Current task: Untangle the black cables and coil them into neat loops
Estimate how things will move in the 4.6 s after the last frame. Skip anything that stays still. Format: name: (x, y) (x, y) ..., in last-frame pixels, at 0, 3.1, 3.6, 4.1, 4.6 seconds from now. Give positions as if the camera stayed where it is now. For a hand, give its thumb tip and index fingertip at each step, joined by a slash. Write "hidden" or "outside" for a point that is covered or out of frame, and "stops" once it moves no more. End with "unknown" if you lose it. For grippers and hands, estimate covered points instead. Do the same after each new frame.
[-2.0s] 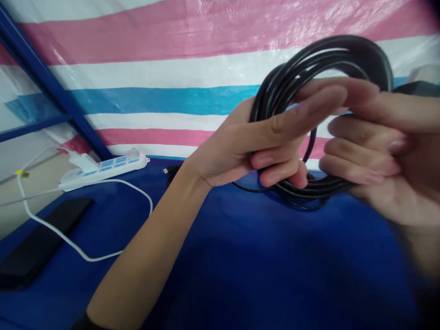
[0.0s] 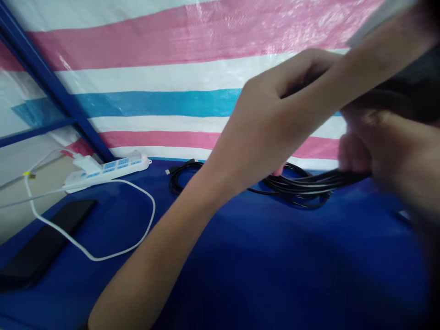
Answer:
coiled black cable: (344, 128) (328, 106) (334, 100) (268, 132) (282, 160)
left hand: (364, 31)/(372, 90) (312, 100)/(322, 89) (304, 118)/(302, 134) (251, 134)/(248, 137) (280, 169)/(270, 162)

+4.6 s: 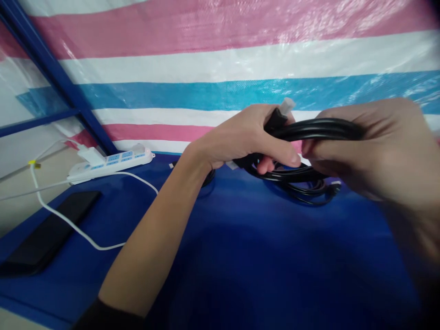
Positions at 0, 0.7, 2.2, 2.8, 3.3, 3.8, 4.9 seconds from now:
coiled black cable: (299, 149) (193, 177) (197, 181) (194, 184) stops
black HDMI cable: (302, 190) (302, 190) (306, 184) (311, 185) (281, 233) (282, 244) (284, 245)
left hand: (297, 158)/(287, 151) (207, 180)/(203, 178) (208, 197)/(206, 178) (197, 178)/(200, 172) (230, 208)/(236, 201) (249, 229)/(251, 222) (252, 285)/(239, 257)
right hand: (300, 144)/(319, 159) (299, 139)/(293, 145) (300, 202)/(304, 192) (348, 181)/(337, 182) (288, 276)/(283, 274) (292, 217)/(285, 206) (303, 209)/(299, 206)

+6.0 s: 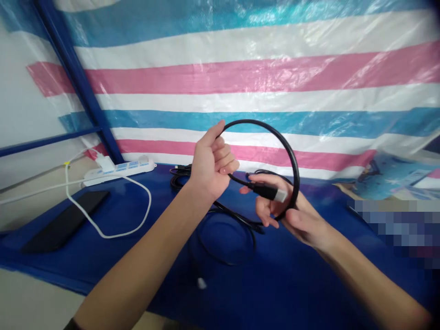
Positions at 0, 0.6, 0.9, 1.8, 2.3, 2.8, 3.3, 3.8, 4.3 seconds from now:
black HDMI cable: (251, 192) (263, 190) (250, 169) (256, 154) (263, 165) (263, 161) (234, 169) (244, 152) (231, 120)
left hand: (223, 121)/(211, 151) (282, 115)/(266, 132) (270, 89)/(263, 81) (241, 67)/(218, 104) (266, 101)/(243, 123) (249, 134)/(238, 142) (221, 125)/(214, 139) (242, 112)/(220, 126) (203, 80)/(184, 106)
right hand: (280, 216)/(247, 179) (247, 170)/(255, 176) (243, 134)/(260, 151) unknown

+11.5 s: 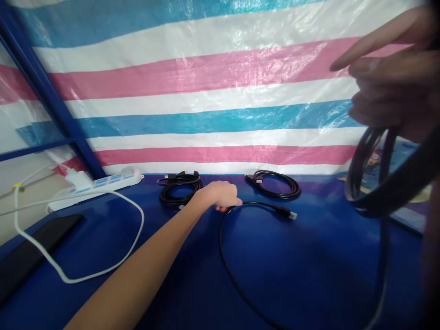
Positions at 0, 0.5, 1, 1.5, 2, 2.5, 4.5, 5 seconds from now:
black HDMI cable: (378, 188) (321, 99) (309, 82) (242, 110) (238, 160) (236, 159) (223, 157) (232, 125)
left hand: (247, 206)/(230, 216) (236, 144)/(231, 152) (234, 104)/(244, 124) (186, 87)/(205, 115) (230, 84)/(225, 123) (241, 154)/(243, 151) (222, 145)/(217, 149) (220, 109)/(216, 101)

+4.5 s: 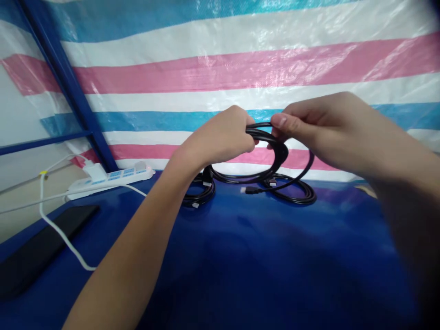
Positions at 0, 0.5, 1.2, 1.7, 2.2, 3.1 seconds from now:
black HDMI cable: (253, 156) (269, 124) (294, 97) (273, 147) (232, 77) (276, 167)
left hand: (250, 144)/(247, 147) (257, 106)/(255, 99) (266, 30)/(248, 91) (289, 80)/(263, 117) (182, 74)/(186, 98) (318, 128)/(280, 152)
right hand: (272, 121)/(286, 145) (297, 71)/(273, 63) (376, 20)/(313, 75) (303, 74)/(305, 132) (332, 56)/(275, 85) (278, 148)/(291, 154)

